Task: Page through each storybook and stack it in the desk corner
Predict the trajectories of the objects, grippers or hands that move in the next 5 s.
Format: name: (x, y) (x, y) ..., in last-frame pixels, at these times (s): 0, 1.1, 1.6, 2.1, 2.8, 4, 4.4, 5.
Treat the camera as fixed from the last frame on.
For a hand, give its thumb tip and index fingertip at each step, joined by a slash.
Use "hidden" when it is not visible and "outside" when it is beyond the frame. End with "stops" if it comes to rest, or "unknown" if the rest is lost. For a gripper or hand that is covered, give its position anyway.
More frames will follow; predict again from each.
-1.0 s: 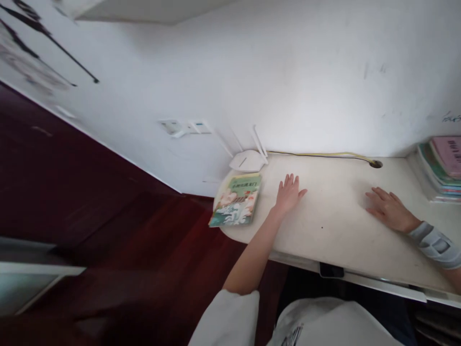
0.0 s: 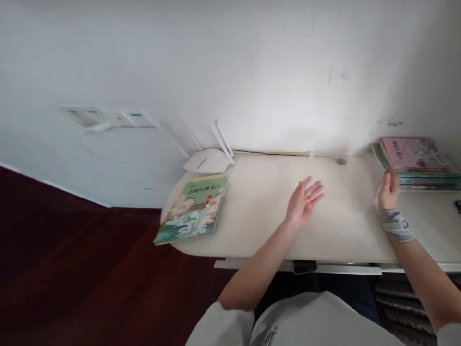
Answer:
green storybook: (193, 209) (193, 209) (188, 212) (286, 173) (299, 190) (308, 188) (311, 191) (315, 193)
left hand: (302, 181)/(312, 176) (314, 204)/(308, 188) (206, 218)/(205, 214) (263, 179)/(265, 179) (284, 190)/(286, 192) (333, 205)/(340, 201) (336, 209)/(346, 203) (339, 211)/(352, 206)
right hand: (382, 179)/(385, 164) (342, 206)/(340, 191) (340, 206)/(339, 192) (340, 207)/(339, 192) (339, 207)/(339, 192) (349, 199)/(350, 189) stops

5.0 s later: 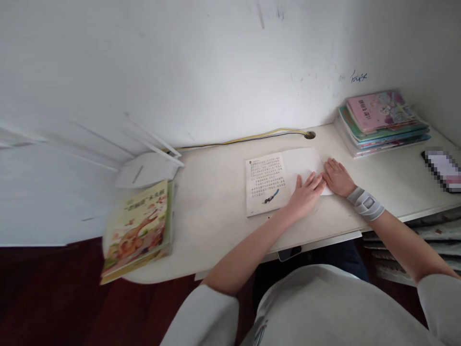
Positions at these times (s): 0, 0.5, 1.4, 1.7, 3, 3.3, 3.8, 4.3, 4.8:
green storybook: (285, 179) (292, 176) hidden hidden (316, 170) (322, 173) (322, 172) (317, 177) (317, 177)
left hand: (313, 192)/(326, 183) (274, 170)/(270, 158) (248, 191)/(256, 179) (248, 191)/(257, 179) (302, 149)/(316, 158) (321, 198)/(314, 171) (317, 191)/(301, 171) (312, 194)/(304, 176) (283, 187)/(272, 175)

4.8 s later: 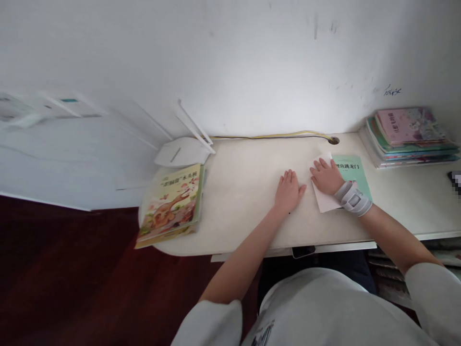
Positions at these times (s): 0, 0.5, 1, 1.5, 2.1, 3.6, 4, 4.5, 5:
green storybook: (340, 181) (335, 181) (331, 181) (332, 182) (329, 182) (327, 182) (327, 182) (327, 181) (327, 200)
left hand: (304, 185)/(294, 173) (309, 189)/(296, 174) (306, 188)/(297, 175) (305, 187)/(297, 175) (301, 184)/(299, 175) (316, 205)/(321, 194) (309, 203)/(309, 194) (273, 193)/(273, 196) (328, 189)/(327, 166)
right hand: (312, 176)/(310, 169) (308, 170)/(301, 164) (318, 212)/(312, 198) (311, 206)/(308, 190) (305, 213)/(301, 193) (310, 181)/(310, 163) (309, 184)/(309, 164) (311, 185)/(311, 176) (349, 168)/(328, 169)

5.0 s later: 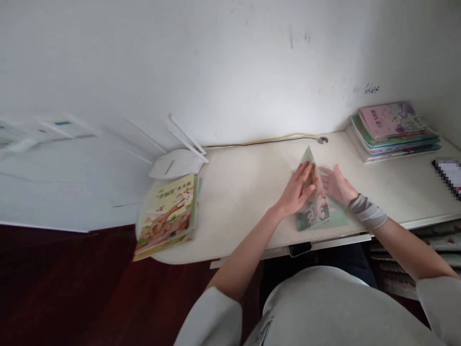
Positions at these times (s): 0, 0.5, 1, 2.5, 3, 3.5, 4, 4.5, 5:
green storybook: (317, 197) (319, 198) (312, 205) (320, 192) (317, 188) (318, 189) (317, 190) stops
left hand: (314, 186)/(314, 165) (335, 197)/(321, 176) (312, 188)/(301, 185) (286, 172)/(287, 172) (285, 163)/(283, 161) (291, 169)/(289, 171) (291, 172)/(289, 170) (311, 177)/(307, 169) (295, 177)/(291, 173)
right hand: (335, 165)/(316, 168) (336, 181)/(335, 169) (325, 192)/(324, 173) (335, 166)/(337, 163) (341, 156)/(343, 155) (342, 166)/(344, 169) (334, 169)/(338, 164) (321, 181)/(319, 169) (324, 183)/(325, 172)

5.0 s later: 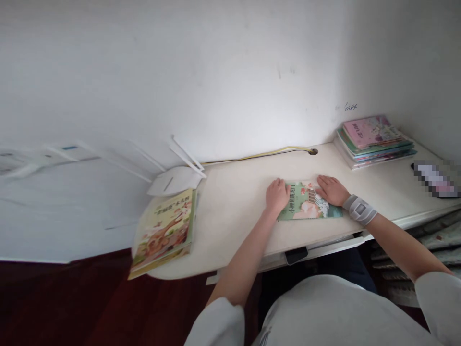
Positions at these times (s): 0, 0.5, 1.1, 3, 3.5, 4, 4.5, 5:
green storybook: (310, 200) (310, 198) (328, 188) hidden (369, 122) (344, 126) stops
left hand: (289, 186)/(286, 183) (288, 182)/(284, 188) (296, 181)/(293, 187) (318, 205)/(316, 194) (321, 206)/(319, 196) (290, 191)/(286, 181) (242, 202)/(233, 197) (267, 196)/(274, 195)
right hand: (316, 190)/(317, 179) (316, 190)/(317, 180) (341, 171)/(337, 170) unknown

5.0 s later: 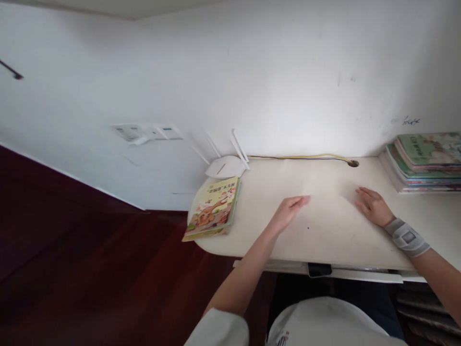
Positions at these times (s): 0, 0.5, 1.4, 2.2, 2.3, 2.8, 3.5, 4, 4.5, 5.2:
yellow storybook: (212, 207) (212, 207) (212, 207) (212, 207) (213, 208) (220, 186) (306, 201) (308, 201) (308, 197) (322, 197)
left hand: (305, 199)/(310, 200) (299, 200)/(303, 195) (346, 223)/(337, 201) (253, 199)/(237, 189) (242, 203)/(224, 197) (218, 193)/(217, 194) (288, 198)/(290, 198) (293, 204)/(289, 203) (296, 203)/(289, 194) (346, 219)/(357, 212)

